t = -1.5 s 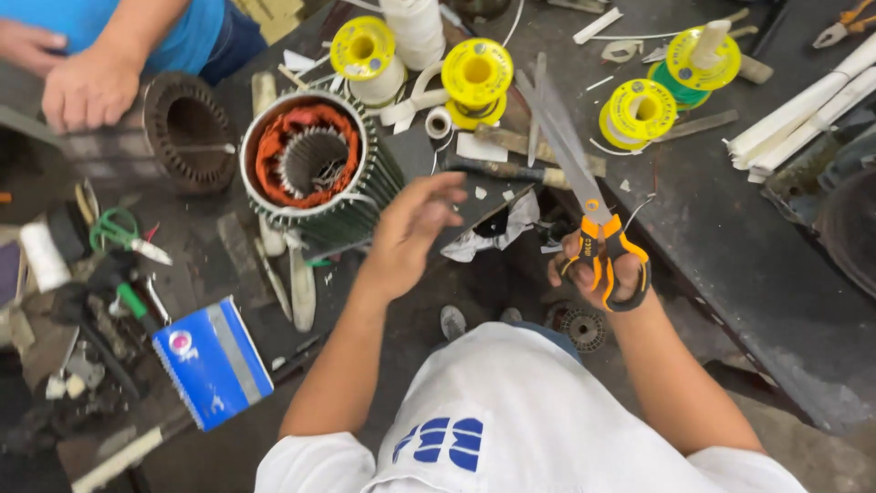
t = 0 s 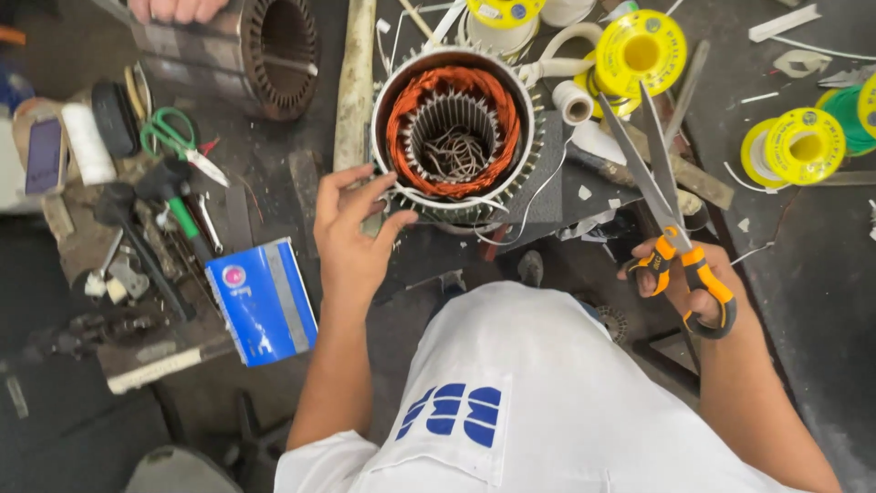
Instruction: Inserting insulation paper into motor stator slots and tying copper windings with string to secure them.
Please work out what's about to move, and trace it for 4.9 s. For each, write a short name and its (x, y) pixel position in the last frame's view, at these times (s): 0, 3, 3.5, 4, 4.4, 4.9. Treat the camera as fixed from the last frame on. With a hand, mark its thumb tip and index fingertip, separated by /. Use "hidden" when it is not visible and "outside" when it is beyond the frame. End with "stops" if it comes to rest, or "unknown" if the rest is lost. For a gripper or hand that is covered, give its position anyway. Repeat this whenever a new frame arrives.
orange and black scissors: (673, 233) (621, 168) (734, 83) (822, 16) (733, 109) (694, 105)
piece of white string: (531, 203) (459, 240) (521, 234) hidden hidden hidden
left hand: (411, 209)/(394, 176) (465, 284)/(454, 297) (513, 289)/(502, 286) (573, 275)/(584, 219) (498, 282)/(515, 260) (344, 180)/(355, 159)
right hand: (700, 301)/(638, 250) (683, 199)/(631, 183) unknown

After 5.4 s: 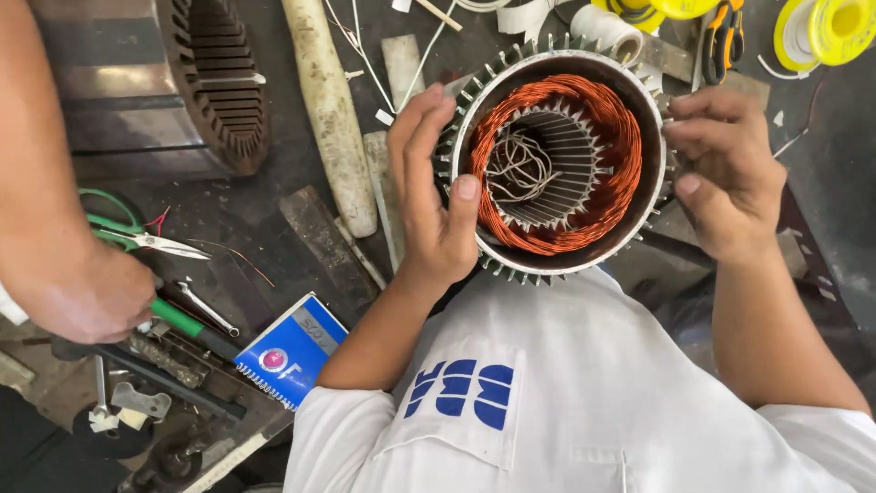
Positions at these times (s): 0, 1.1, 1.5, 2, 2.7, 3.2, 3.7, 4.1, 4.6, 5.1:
finned motor stator with copper windings: (554, 164) (549, 165) (538, 160) (547, 169) (552, 170) (554, 163) (537, 155) (533, 160) (537, 154) (547, 164)
white insulation paper sheet: (652, 90) (652, 90) (652, 90) (652, 90) (625, 79) (739, 74) (572, 167) (546, 151) (540, 128) (508, 148)
left hand: (462, 181)/(448, 109) (423, 157)/(441, 91) (485, 155)/(469, 75) (535, 133)/(493, 76) (505, 144)/(496, 97) (490, 168)/(497, 131) (482, 175)/(484, 137) (484, 163)/(487, 131) (492, 166)/(483, 158) (481, 183)/(482, 163)
right hand: (688, 175)/(678, 128) (686, 102)/(620, 57) (644, 138)/(631, 62) (702, 73)/(698, 57) (631, 66)/(633, 58) (768, 37)/(775, 23) (592, 130)/(568, 131) (562, 136)/(567, 140) (559, 117)/(569, 128) (531, 105)/(523, 122)

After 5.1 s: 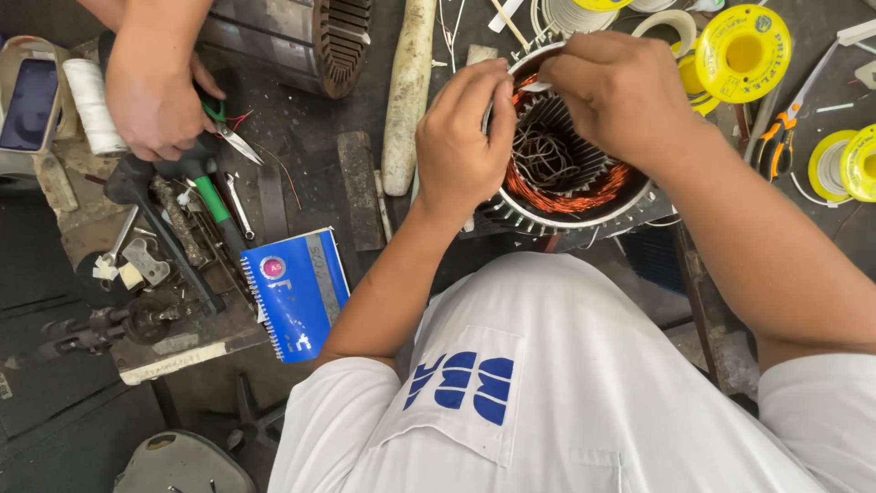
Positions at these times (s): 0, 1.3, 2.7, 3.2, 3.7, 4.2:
white insulation paper sheet: (537, 85) (515, 84) (547, 36) (558, 45) (575, 48) (548, 63)
left hand: (505, 88)/(512, 81) (510, 89)/(511, 97) (515, 65)/(532, 60) (544, 38)/(547, 38) (559, 38)/(559, 10) (495, 49)/(519, 37)
right hand: (566, 67)/(555, 78) (535, 71)/(542, 72) (576, 49)/(595, 53) (583, 48)/(605, 47) (614, 50)/(617, 25) (636, 55)/(635, 20)

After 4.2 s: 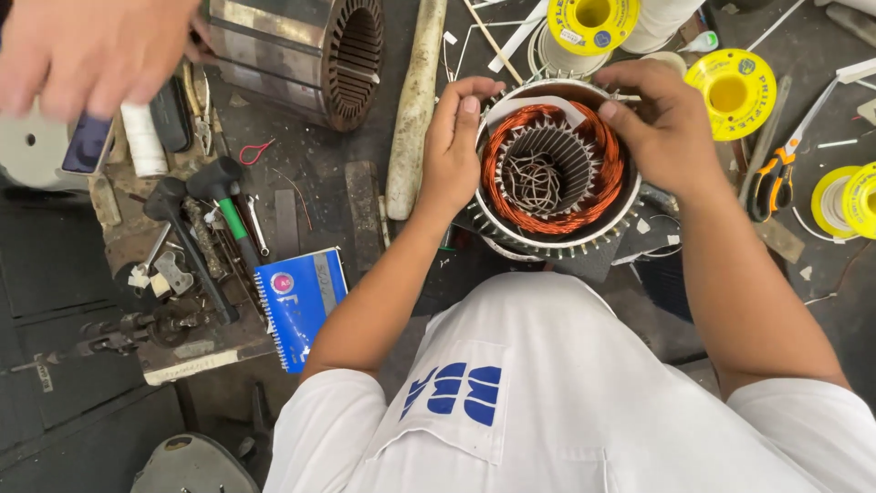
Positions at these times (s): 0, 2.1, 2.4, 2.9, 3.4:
finned motor stator with copper windings: (553, 168) (531, 180) (554, 165) stops
white insulation paper sheet: (537, 105) (537, 105) (537, 105) (557, 87) (560, 91)
left hand: (471, 100)/(495, 88) (443, 221)/(435, 168) (502, 162)/(482, 105) (539, 84)/(533, 86) (551, 85)/(548, 77)

